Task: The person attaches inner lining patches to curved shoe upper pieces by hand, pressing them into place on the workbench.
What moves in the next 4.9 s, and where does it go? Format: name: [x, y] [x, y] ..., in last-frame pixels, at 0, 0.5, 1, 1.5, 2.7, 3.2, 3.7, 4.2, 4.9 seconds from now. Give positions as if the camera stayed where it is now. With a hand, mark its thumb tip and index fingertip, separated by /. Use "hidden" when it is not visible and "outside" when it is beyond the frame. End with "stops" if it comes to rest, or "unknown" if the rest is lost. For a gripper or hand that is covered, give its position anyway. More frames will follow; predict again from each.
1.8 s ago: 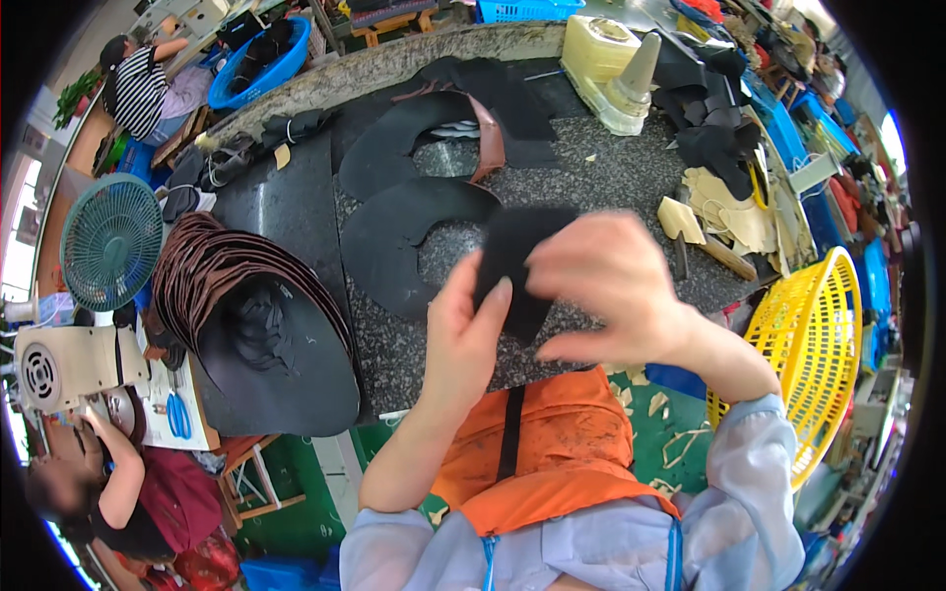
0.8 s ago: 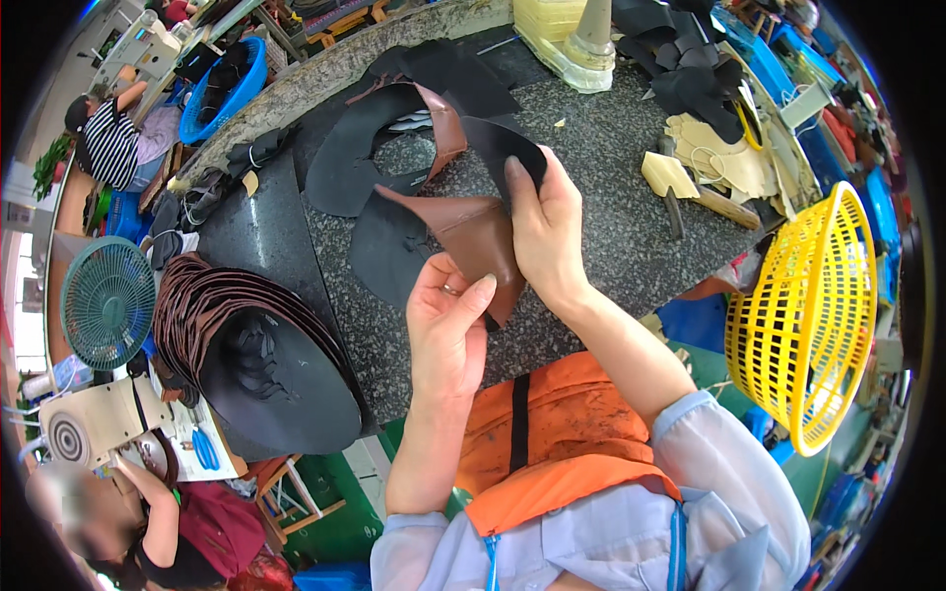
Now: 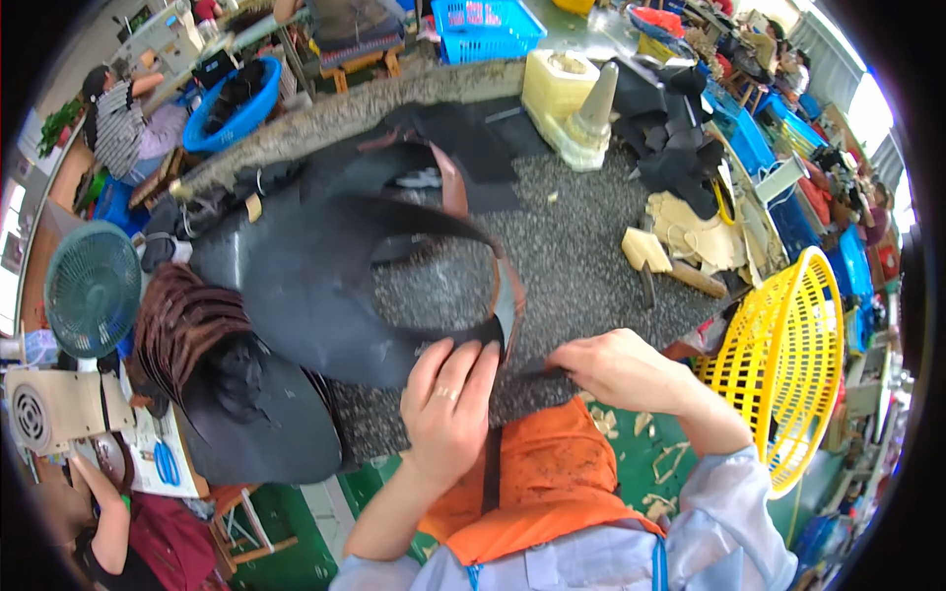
brown shoe upper with black lining: [347, 288] [459, 271] [464, 258] [494, 246] [260, 403] stops
black lining patch: [535, 377] [513, 328] [516, 339] [536, 326] hidden hidden hidden hidden hidden
brown shoe upper with black lining: hidden hidden hidden hidden [310, 117] [310, 117] [299, 101] [375, 312] [350, 320]
left hand: [477, 371]/[487, 349] [496, 397]/[493, 389] [497, 382]/[505, 371] [523, 370]/[535, 351] [249, 327]/[224, 332] [289, 226]/[267, 249] [295, 138]/[287, 139] [471, 338]/[466, 305] [467, 296]/[421, 239]
right hand: [580, 375]/[556, 360] [522, 309]/[522, 290] [525, 323]/[525, 309] [558, 323]/[565, 310] [487, 137]/[479, 110] [481, 154]/[480, 131] [483, 151]/[476, 143] [486, 165]/[489, 164] [482, 212]/[460, 202]

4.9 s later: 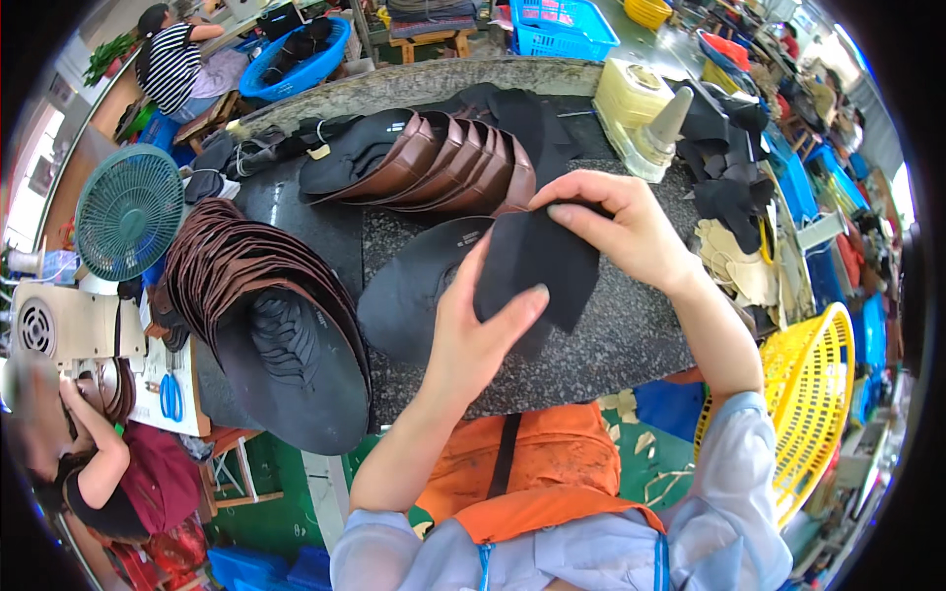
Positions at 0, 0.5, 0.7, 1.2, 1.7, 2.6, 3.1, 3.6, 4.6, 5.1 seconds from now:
brown shoe upper with black lining: [414, 288] [414, 288] [414, 288] [414, 288] [446, 306] [455, 310] [488, 363] [497, 342] [508, 336] [499, 344]
black lining patch: [544, 263] [667, 288] [589, 272] stops
dark grey lining patch: [517, 303] [453, 297] [561, 388] [608, 310] [618, 366] [629, 331] [636, 308] stops
left hand: [532, 288]/[494, 227] [425, 288]/[457, 282] [547, 373]/[561, 359] [542, 296]/[515, 265] [557, 317]/[550, 302] [527, 304]/[513, 257] [462, 305]/[451, 305] [449, 376]/[443, 348] [453, 390]/[457, 352] [426, 362]/[425, 359]
right hand: [558, 213]/[538, 201] [665, 224]/[655, 206] [584, 332]/[554, 263] [632, 331]/[626, 317] [627, 389]/[629, 371] [620, 261]/[619, 241] [597, 359]/[600, 321] [457, 375]/[464, 365] [481, 370]/[481, 365] [510, 356]/[509, 354]

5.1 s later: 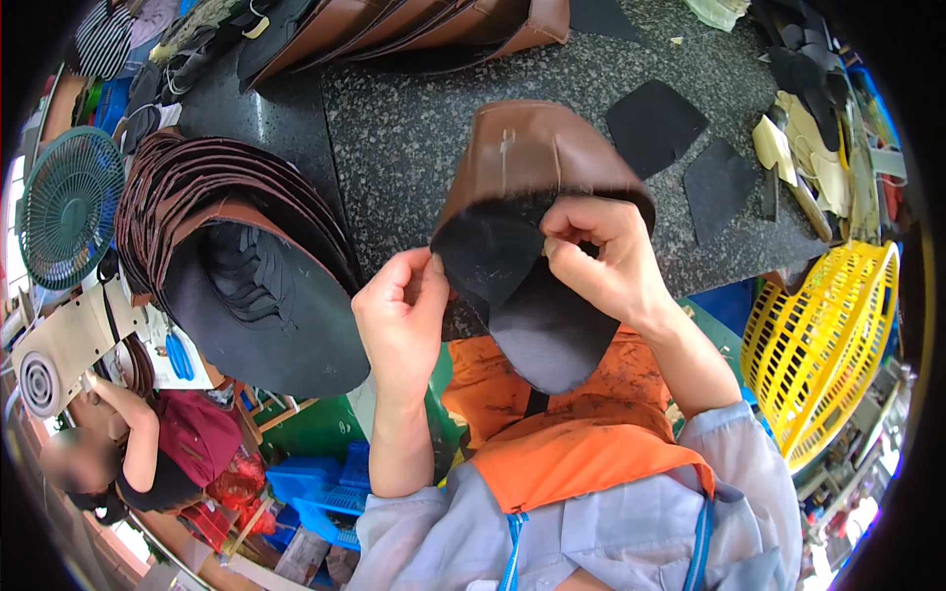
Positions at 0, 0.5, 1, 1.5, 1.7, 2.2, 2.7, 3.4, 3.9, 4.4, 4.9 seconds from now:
left hand: [435, 261]/[433, 256] [464, 261]/[467, 246] [400, 251]/[401, 249] [472, 257]/[472, 253] [467, 263]/[472, 258] [449, 271]/[451, 263] [473, 264]/[476, 264] [460, 262]/[467, 249] [473, 270]/[480, 254] [453, 312]/[460, 293] [462, 264]/[441, 235]
right hand: [554, 246]/[552, 243] [529, 255]/[531, 247] [531, 246]/[531, 241] [530, 251]/[533, 246] [530, 251]/[532, 246] [531, 253]/[534, 248] [527, 254]/[532, 247] [525, 258]/[533, 251] [525, 261]/[536, 253] [529, 257]/[532, 247] [538, 264]/[543, 252]

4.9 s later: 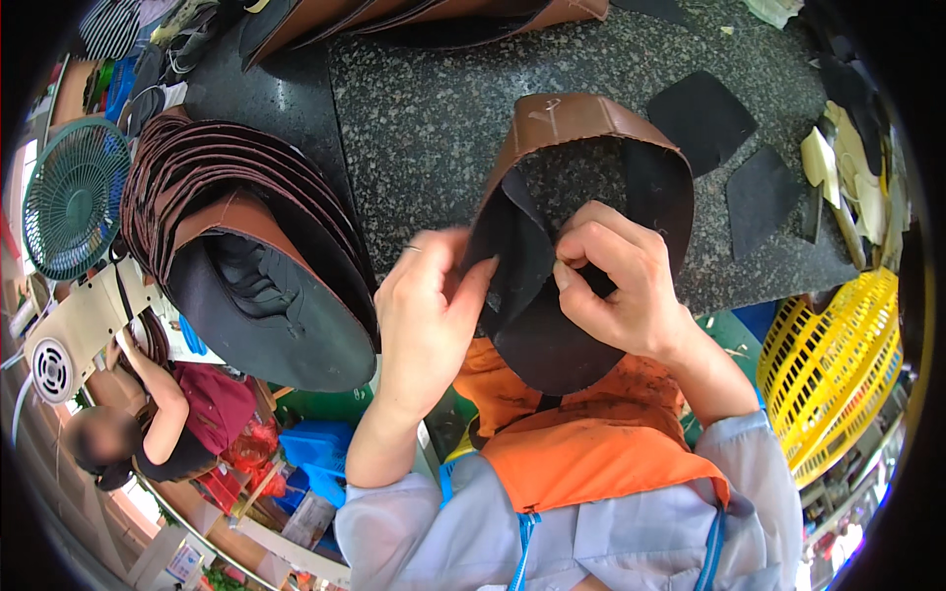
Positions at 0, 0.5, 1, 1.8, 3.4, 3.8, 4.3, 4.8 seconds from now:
brown shoe upper with black lining: [562, 244] [583, 235] [574, 250] [574, 247] [635, 250] [596, 221] [612, 213] [619, 213]
left hand: [477, 260]/[456, 228] [514, 276]/[514, 268] [513, 290]/[517, 281] [514, 298]/[528, 270] [610, 338]/[542, 249] [535, 210]/[516, 149] [531, 162]/[545, 160] [530, 178]/[548, 169]
right hand: [559, 268]/[566, 257] [552, 274]/[547, 249] [568, 300]/[548, 272] [582, 272]/[579, 259] [848, 167]/[842, 151] [866, 151]/[871, 144] [821, 68]/[820, 58] unknown

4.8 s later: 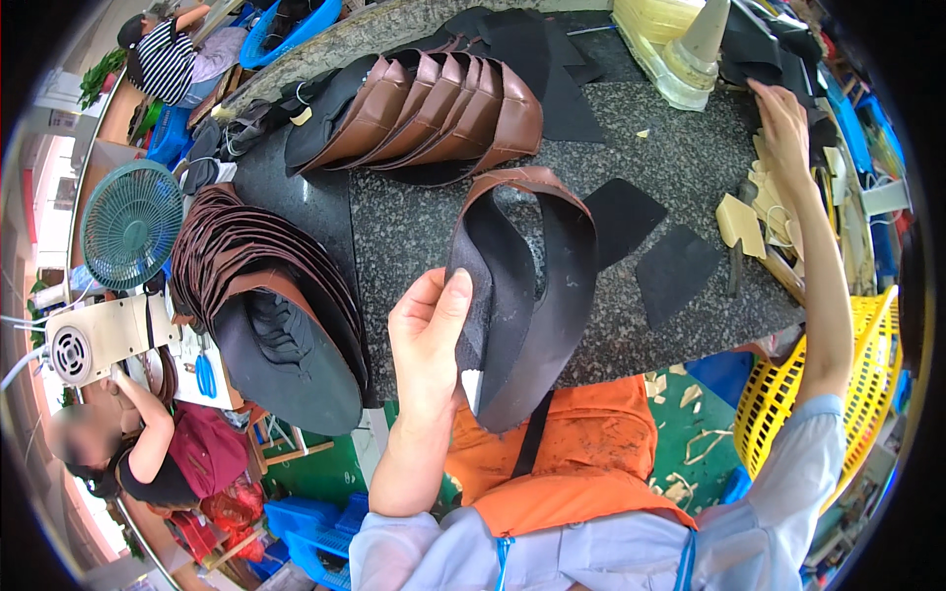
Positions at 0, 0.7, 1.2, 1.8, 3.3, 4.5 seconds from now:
brown shoe upper with black lining: [520, 295] [527, 331] [533, 317] [529, 314] [545, 262] [502, 289]
blue-handled thread snips: hidden [570, 312] [559, 320] [557, 319] [772, 139] [772, 139]
left hand: [460, 275]/[474, 270] [479, 301]/[487, 281] [495, 314]/[499, 304] [499, 315]/[500, 305] [472, 226]/[452, 161] [402, 232]/[386, 210]
right hand: [764, 100]/[758, 83] [564, 291]/[552, 230] [562, 342]/[562, 286] [563, 337]/[572, 299] [453, 324]/[465, 256] [458, 417]/[430, 356]

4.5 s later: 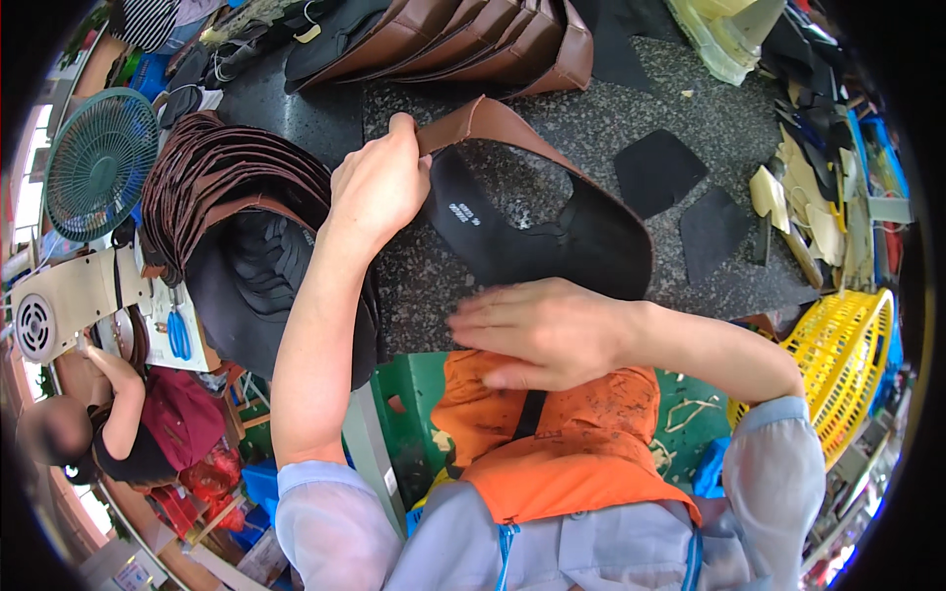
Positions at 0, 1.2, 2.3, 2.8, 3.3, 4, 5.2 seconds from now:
brown shoe upper with black lining: [532, 229] [308, 402] [513, 116] [523, 163] [534, 136] [575, 115] [262, 306]
black lining patch: [658, 171] [657, 144] [631, 361] [580, 253] [589, 243] [602, 232] hidden
left hand: [422, 157]/[403, 132] [248, 290]/[257, 260] [581, 308]/[598, 282] [547, 334]/[556, 317] [571, 302]/[585, 271] [580, 279]/[588, 262] [342, 143]/[319, 188]
right hand: [488, 373]/[455, 300] [677, 148]/[688, 134] [672, 309]/[655, 283] [602, 224]/[602, 201] [607, 232]/[610, 213] [664, 274]/[652, 237] [654, 30]/[641, 10]

